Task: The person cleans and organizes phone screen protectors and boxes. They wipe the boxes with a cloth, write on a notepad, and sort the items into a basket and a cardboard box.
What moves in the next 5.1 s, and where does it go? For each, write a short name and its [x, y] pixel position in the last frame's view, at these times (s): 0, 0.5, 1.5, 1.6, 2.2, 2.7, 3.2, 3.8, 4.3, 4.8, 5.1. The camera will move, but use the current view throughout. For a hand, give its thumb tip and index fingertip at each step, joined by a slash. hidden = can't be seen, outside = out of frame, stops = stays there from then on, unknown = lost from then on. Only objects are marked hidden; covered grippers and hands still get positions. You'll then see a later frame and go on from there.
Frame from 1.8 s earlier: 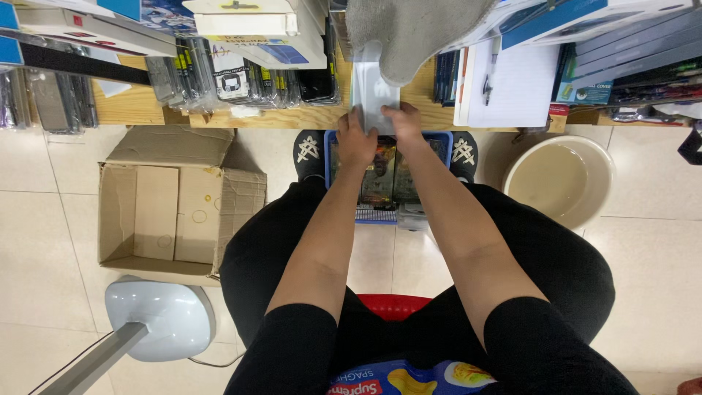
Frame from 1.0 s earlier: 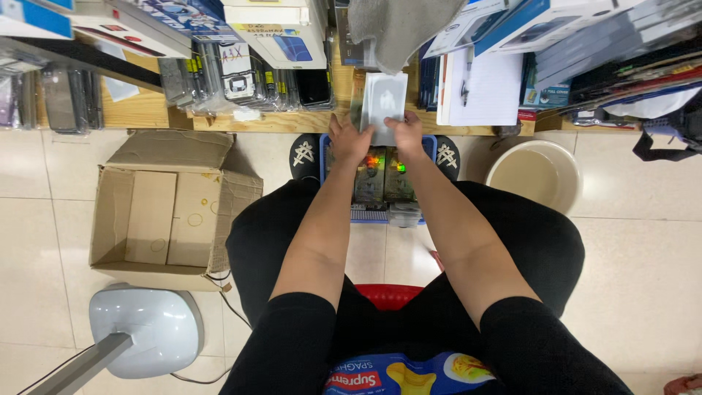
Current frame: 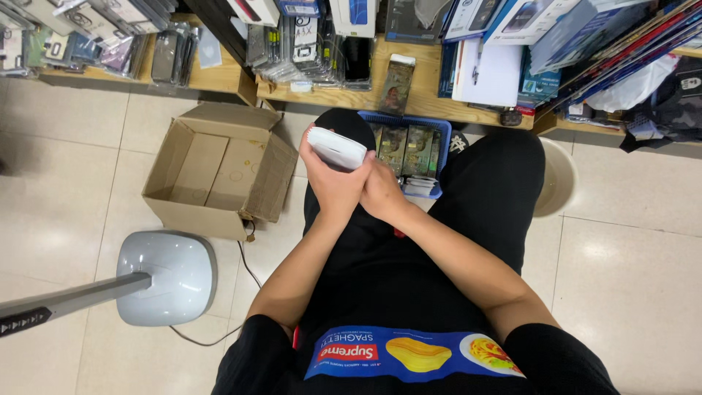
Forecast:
stack of white screen protectors: [337, 150] [405, 133] [406, 133] [410, 129] [406, 130] [408, 129] [418, 123] [415, 124] [416, 124] [413, 125] [414, 130]
left hand: [375, 159]/[310, 131] [400, 126]/[415, 124] [412, 136]/[401, 118] [390, 132]/[386, 125] [406, 132]/[394, 121] [401, 130]/[396, 123] [396, 124]/[391, 123] [388, 120]/[388, 120] [386, 120]/[380, 123] [388, 120]/[378, 109] [390, 125]/[394, 116]
right hand: [342, 179]/[345, 157] [407, 149]/[408, 149] [419, 133]/[423, 129] [435, 122]/[436, 120] [425, 127]/[425, 123] [433, 124]/[433, 120] [449, 117]/[449, 114] [448, 118]/[448, 115] [445, 119]/[446, 115] [438, 121]/[440, 116] [422, 130]/[422, 123]

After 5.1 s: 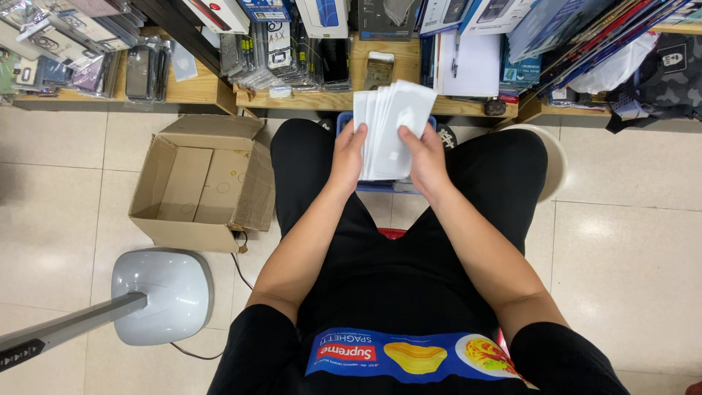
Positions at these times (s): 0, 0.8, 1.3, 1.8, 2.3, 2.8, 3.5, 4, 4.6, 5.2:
stack of white screen protectors: [393, 131] [346, 172] [485, 125] [490, 120] [443, 170] [458, 228] [454, 197] [416, 215] [390, 236] hidden
holographic screen protector box: [378, 71] [378, 71] [380, 64] [388, 87] [409, 144] [373, 236] [392, 253] [391, 257] [386, 258] [386, 252]
left hand: [367, 127]/[371, 117] [346, 194]/[329, 145] [392, 85]/[367, 72] [391, 126]/[368, 98] [407, 203]/[398, 146] [375, 229]/[367, 205] [392, 256]/[375, 223] [392, 257]/[373, 227] [384, 258]/[366, 228] [378, 251]/[358, 240]
right hand: [400, 130]/[400, 122] [318, 191]/[328, 170] [495, 110]/[496, 116] [504, 108]/[498, 109] [434, 168]/[436, 162] [456, 240]/[462, 202] [441, 211]/[456, 193] [398, 242]/[408, 216] [404, 252]/[416, 233] [410, 244]/[422, 224]

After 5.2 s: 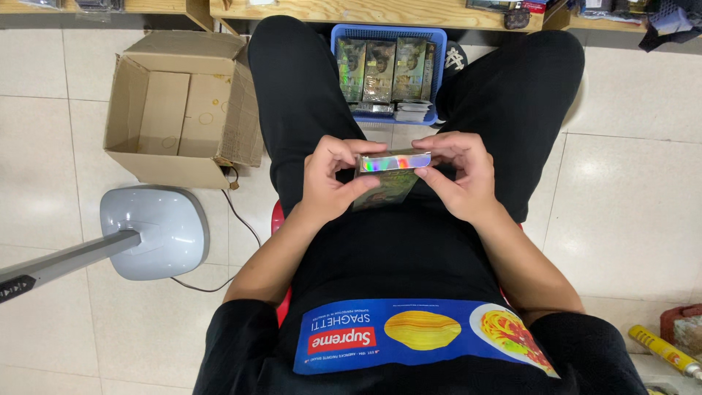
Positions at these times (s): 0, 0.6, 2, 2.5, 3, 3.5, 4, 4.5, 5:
holographic screen protector box: [389, 180] [390, 181] [358, 111] [364, 108] [365, 107] [368, 143] [379, 123] [340, 84] [358, 138]
grey cleaning cloth: hidden hidden outside outside [440, 63] [411, 81] [436, 100] [360, 138] [374, 48]
left hand: [380, 180]/[357, 167] [377, 164]/[388, 162] [326, 91]/[364, 89] [340, 98]/[372, 81] [356, 127]/[369, 61] [366, 163]/[379, 102] [356, 102]/[351, 78] [275, 66]/[331, 56] [329, 77]/[363, 93]
right hand: [416, 173]/[431, 148] [420, 165]/[412, 160] outside outside [467, 28]/[476, 47] [406, 122]/[383, 96] [451, 97]/[433, 78] [346, 209]/[318, 190] [395, 54]/[380, 48]

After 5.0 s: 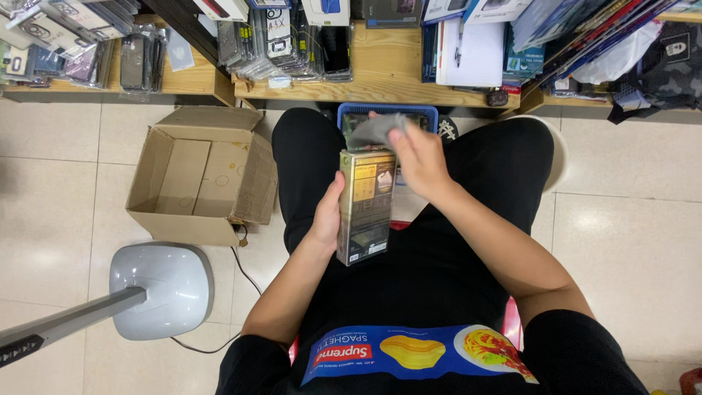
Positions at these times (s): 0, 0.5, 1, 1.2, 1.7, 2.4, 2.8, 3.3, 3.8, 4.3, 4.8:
holographic screen protector box: [366, 206] [304, 198] [305, 203] [300, 207] [295, 208] [302, 182] stops
grey cleaning cloth: [378, 129] outside outside outside outside hidden hidden hidden hidden hidden hidden
white lined notepad: [471, 55] [471, 55] [471, 55] [471, 55] [471, 55] [444, 82] [405, 156] [397, 180] [424, 200] [423, 219] [423, 230]
clear ballpoint pen: [458, 46] [458, 46] [458, 46] [458, 46] [458, 46] [478, 81] [395, 222] [482, 295] [501, 199] [570, 235] [544, 221]
left hand: [343, 161]/[371, 172] [313, 173]/[276, 147] [309, 164]/[270, 143] [301, 168]/[266, 149] [295, 165]/[264, 148] [336, 187]/[312, 159] [389, 180]/[396, 167] [376, 195]/[381, 189] [390, 212]/[393, 210] [395, 227]/[388, 198] [397, 240]/[391, 203]
right hand: [396, 137]/[384, 133] outside outside [462, 65]/[466, 37] [453, 73]/[444, 55] [482, 111]/[481, 96] [407, 253]/[402, 242] [492, 306]/[487, 290] [468, 202]/[474, 214] [601, 232]/[545, 236] [611, 201]/[518, 223]

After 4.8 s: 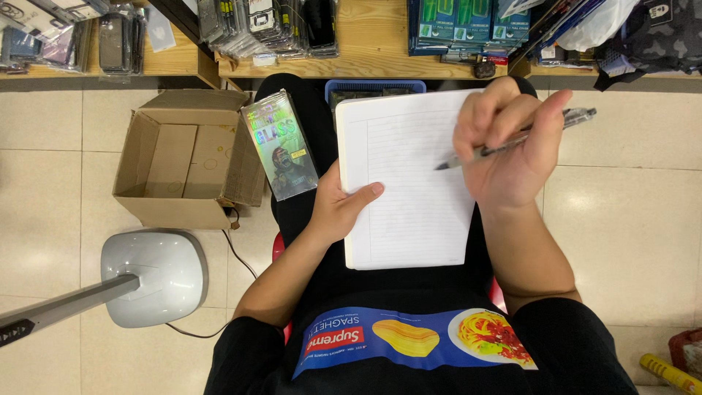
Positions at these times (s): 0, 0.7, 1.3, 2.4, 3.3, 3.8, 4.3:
white lined notepad: [406, 181] [415, 201] [420, 207] hidden [420, 207] stops
clear ballpoint pen: [516, 139] [478, 196] [478, 209] stops
left hand: [380, 191]/[373, 157] [383, 218]/[349, 169] [384, 233]/[362, 186] unknown
right hand: [577, 110]/[492, 148] [424, 168]/[429, 164] [430, 169]/[437, 178] [435, 173]/[438, 184] [436, 169]/[442, 187] stops

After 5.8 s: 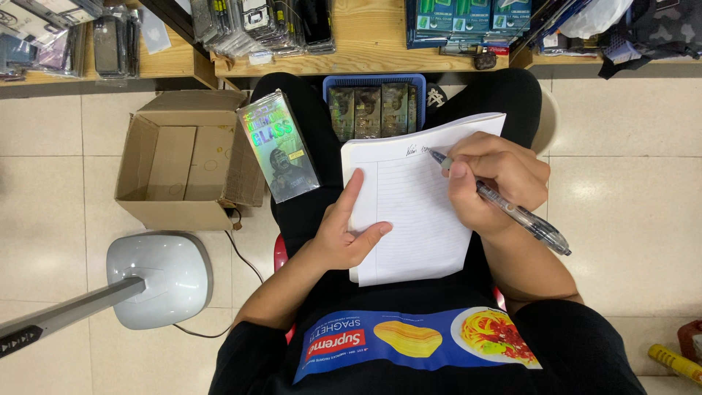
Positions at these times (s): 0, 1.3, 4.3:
clear ballpoint pen: [499, 202] [532, 180] [509, 188]
left hand: [383, 233]/[357, 181] [371, 211]/[348, 162] [374, 217]/[351, 170]
right hand: [451, 160]/[459, 186] [491, 153]/[482, 122] [460, 143]/[466, 170]

